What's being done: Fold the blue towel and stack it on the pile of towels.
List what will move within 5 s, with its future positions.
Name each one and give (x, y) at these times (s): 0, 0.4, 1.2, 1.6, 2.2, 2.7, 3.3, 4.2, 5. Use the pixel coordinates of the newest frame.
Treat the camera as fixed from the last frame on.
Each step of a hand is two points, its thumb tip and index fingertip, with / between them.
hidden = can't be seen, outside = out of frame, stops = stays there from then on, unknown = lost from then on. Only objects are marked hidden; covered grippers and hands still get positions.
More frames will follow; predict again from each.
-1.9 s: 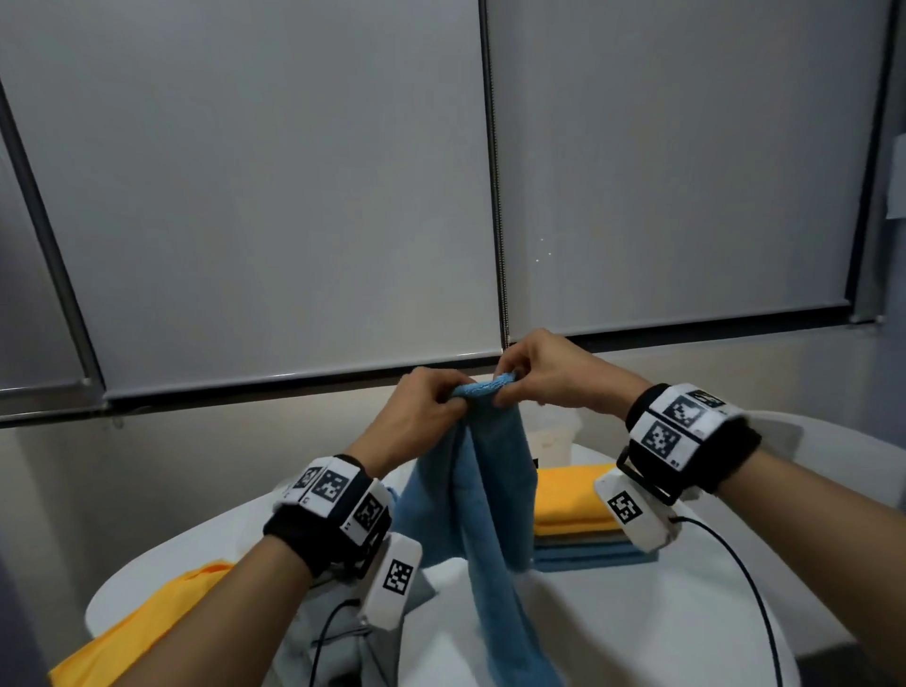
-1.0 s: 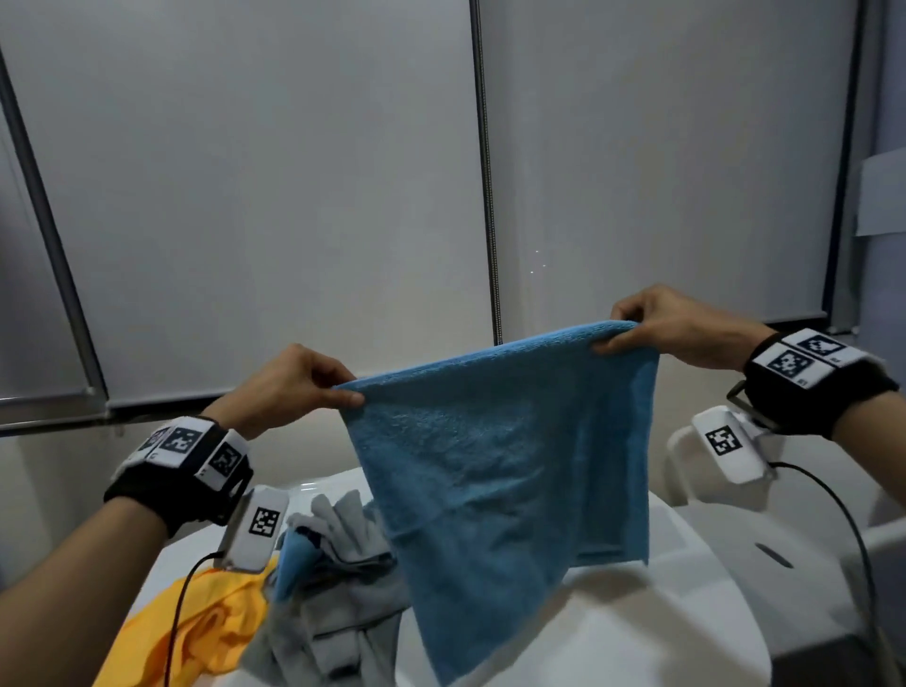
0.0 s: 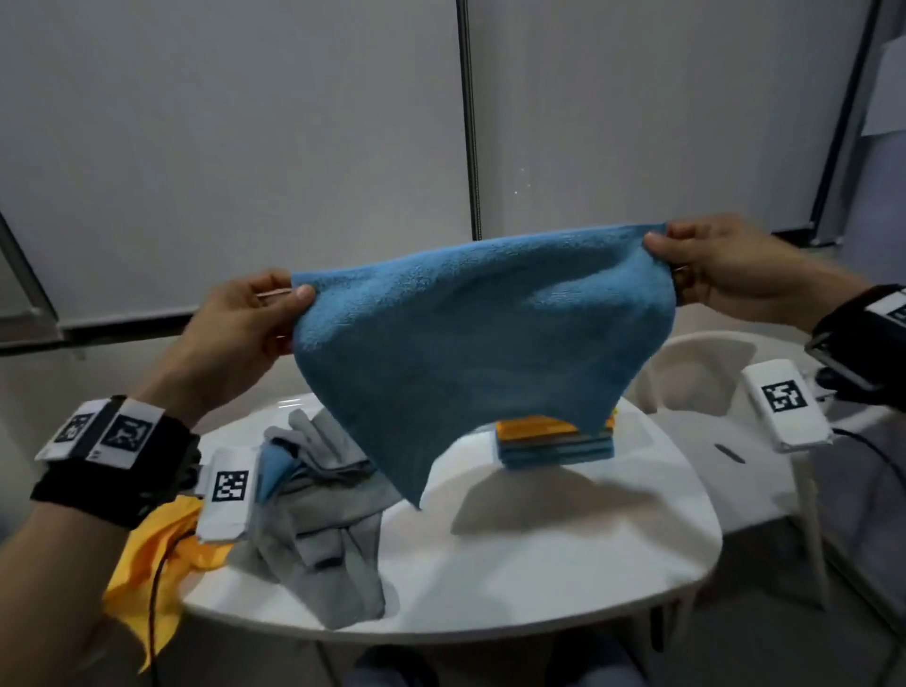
blue towel: (481, 340) (521, 557) (522, 573) (524, 573) (527, 572) (527, 563) (498, 559) (437, 408) (429, 450)
left hand: (310, 291)/(323, 292) (383, 557)/(384, 554) (399, 509)/(392, 512) (398, 512)/(390, 516) (404, 512)/(399, 504) (398, 501)/(392, 490) (506, 431)/(505, 416) (355, 297)/(357, 290) (331, 316)/(331, 305)
right hand: (645, 242)/(626, 253) (639, 512)/(635, 526) (644, 520)/(655, 522) (640, 515)/(653, 528) (641, 519)/(648, 513) (638, 503)/(647, 503) (520, 454)/(535, 425) (484, 301)/(489, 303) (470, 281)/(474, 290)

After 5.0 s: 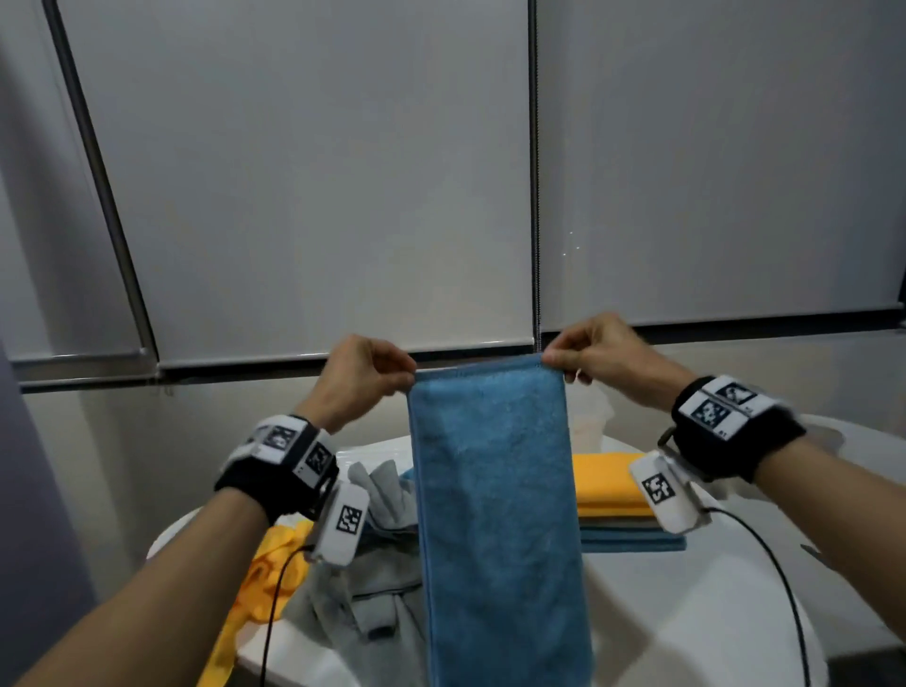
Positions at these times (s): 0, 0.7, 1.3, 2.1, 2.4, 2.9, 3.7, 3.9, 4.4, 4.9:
blue towel: (498, 524) (518, 607) (527, 648) (534, 642) (534, 639) (531, 636) (526, 634) (523, 626) (527, 594) (531, 590)
left hand: (412, 382)/(413, 372) (440, 604)/(450, 588) (460, 580)/(468, 577) (466, 598)/(471, 578) (473, 599)/(466, 585) (459, 586)/(461, 547) (499, 677)/(495, 631) outside/(492, 670) (499, 557)/(480, 547) (488, 553)/(472, 564)
right hand: (545, 357)/(548, 366) (570, 549)/(575, 562) (578, 583)/(580, 583) (578, 568)/(587, 575) (584, 572)/(588, 571) (581, 575)/(590, 576) outside/(545, 646) (555, 661)/(557, 656) (561, 589)/(567, 579) (562, 562)/(577, 571)

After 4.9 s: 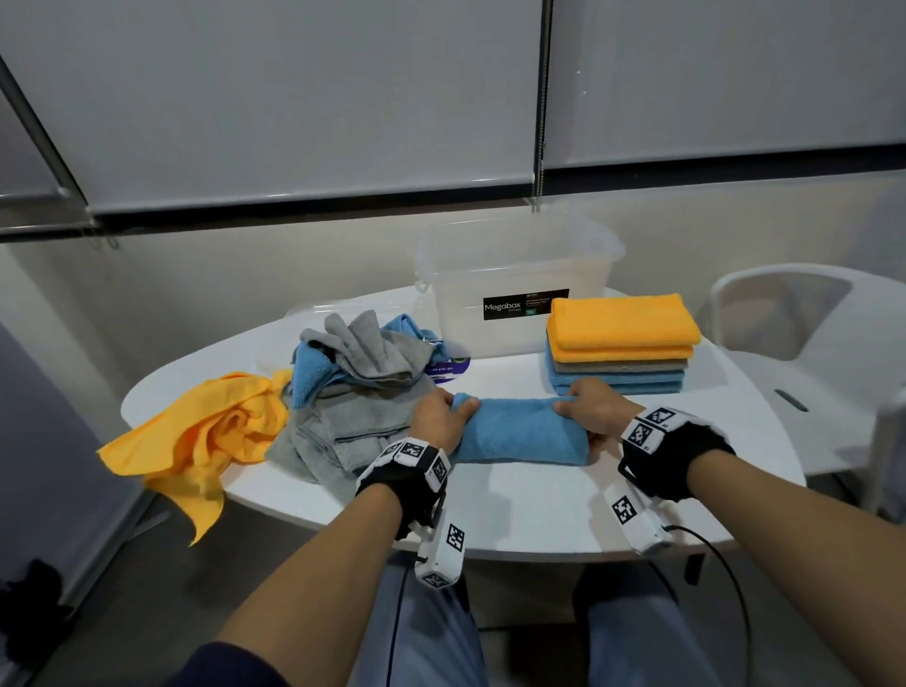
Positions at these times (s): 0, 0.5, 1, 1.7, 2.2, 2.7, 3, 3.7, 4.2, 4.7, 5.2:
blue towel: (520, 431) (517, 432) (518, 434) (598, 285) (641, 388) (648, 420) (642, 414) (647, 415) (641, 412) (627, 414) (626, 416)
left hand: (476, 398)/(459, 409) (463, 401)/(450, 414) (458, 403)/(435, 405) (524, 273)/(503, 267) (593, 389)/(584, 385) (581, 410)/(565, 378) (573, 409)/(566, 413) (577, 402)/(576, 389) (558, 396)/(572, 389) (573, 415)/(567, 417) (584, 425)/(579, 412)
right hand: (553, 405)/(568, 412) (554, 407)/(570, 412) (542, 421)/(566, 422) (636, 261)/(649, 262) (672, 389)/(667, 369) (674, 404)/(677, 397) (670, 410)/(694, 402) (681, 402)/(682, 390) (697, 409)/(686, 404) (660, 414)/(663, 411) (649, 419)/(652, 402)

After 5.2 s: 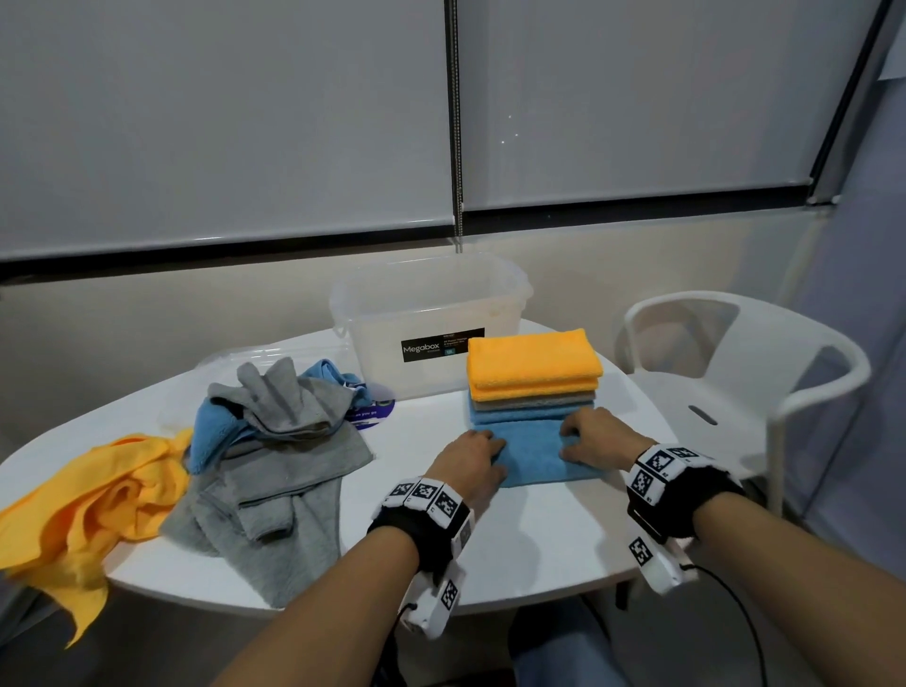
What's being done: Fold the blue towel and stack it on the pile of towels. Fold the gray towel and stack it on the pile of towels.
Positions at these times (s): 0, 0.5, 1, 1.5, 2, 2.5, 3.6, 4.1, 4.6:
blue towel: (537, 452) (494, 452) stops
gray towel: (280, 398) (280, 398) (291, 396) (269, 397) (247, 328) (298, 337) (270, 392) (317, 344) (329, 360)
left hand: (503, 463)/(500, 449) (473, 441)/(470, 427) (248, 406)/(266, 398) (195, 378)/(208, 376) (100, 237)/(123, 232) (91, 175)/(83, 173) outside (64, 197)/(67, 199) (60, 225)/(62, 227)
right hand: (564, 451)/(567, 433) (528, 423)/(540, 421) (315, 427)/(326, 426) (252, 444)/(269, 435) (245, 217)/(254, 233) (307, 179)/(285, 170) (335, 250)/(349, 258) (427, 203)/(430, 205) (447, 180)/(448, 183)

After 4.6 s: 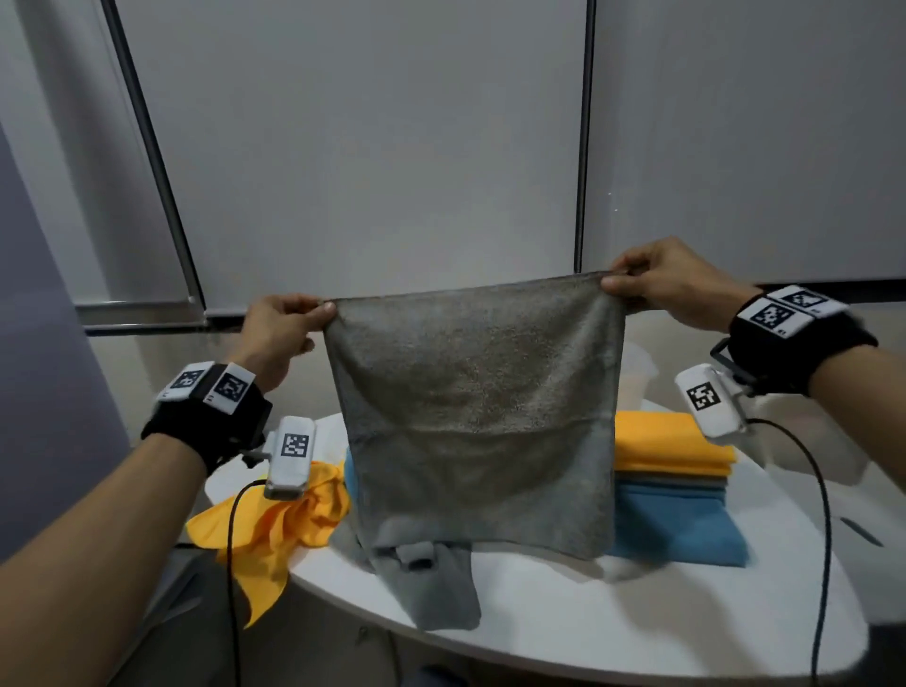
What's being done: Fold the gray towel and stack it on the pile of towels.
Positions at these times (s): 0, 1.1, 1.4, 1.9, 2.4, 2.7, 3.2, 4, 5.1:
gray towel: (478, 418) (529, 595) (532, 588) (538, 585) (537, 589) (536, 589) (534, 550) (505, 383) (480, 413)
left hand: (333, 307)/(333, 308) (387, 521)/(387, 520) (416, 511)/(411, 512) (420, 518)/(406, 528) (421, 514)/(404, 533) (424, 525)/(403, 529) (487, 425)/(492, 417) (431, 249)/(429, 250) (408, 265)/(420, 254)
right hand: (603, 284)/(605, 286) (639, 525)/(649, 544) (614, 526)/(627, 534) (644, 531)/(658, 547) (642, 546)/(657, 557) (634, 540)/(656, 549) (471, 428)/(469, 405) (571, 249)/(564, 247) (524, 298)/(531, 298)

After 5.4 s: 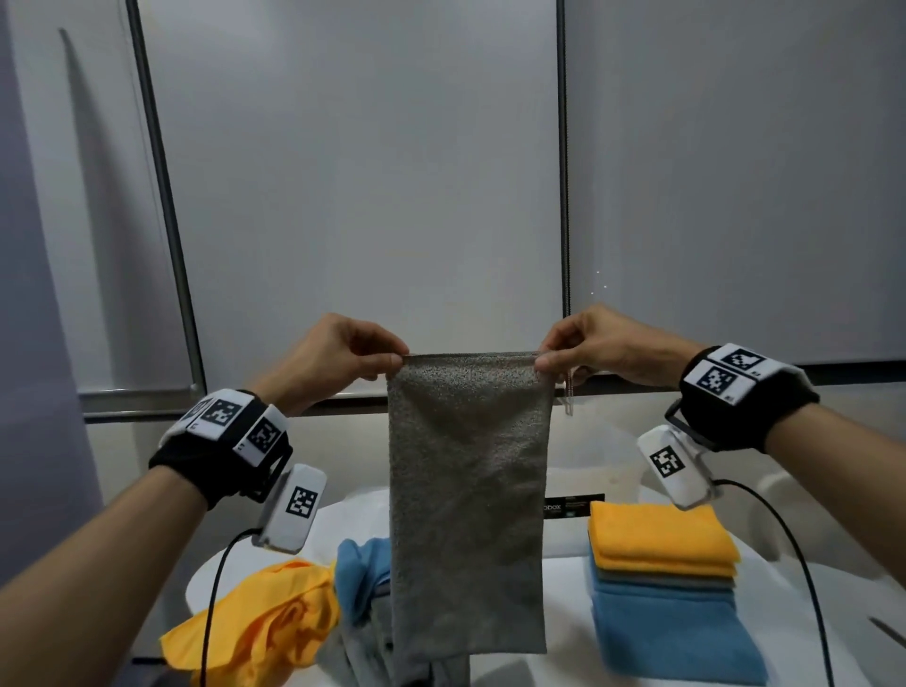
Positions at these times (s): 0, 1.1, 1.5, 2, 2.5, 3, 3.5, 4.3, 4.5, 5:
gray towel: (469, 503) (470, 498) (489, 472) (540, 674) (534, 664) (529, 657) (528, 657) (529, 660) (536, 667) (540, 661)
left hand: (399, 362)/(406, 354) (403, 356)/(400, 349) (428, 362)/(433, 361) (469, 662)/(474, 650) (470, 598)/(469, 585) (467, 590)/(464, 589) (469, 582)/(465, 589) (472, 606)/(467, 566) (513, 638)/(509, 614) (522, 680)/(516, 630)
right hand: (539, 365)/(543, 366) (548, 368)/(539, 350) (555, 365)/(552, 362) (619, 659)/(607, 651) (570, 587)/(573, 591) (578, 593)/(576, 590) (569, 592)/(571, 600) (560, 590)/(556, 571) (555, 644)/(550, 634) (584, 673)/(568, 647)

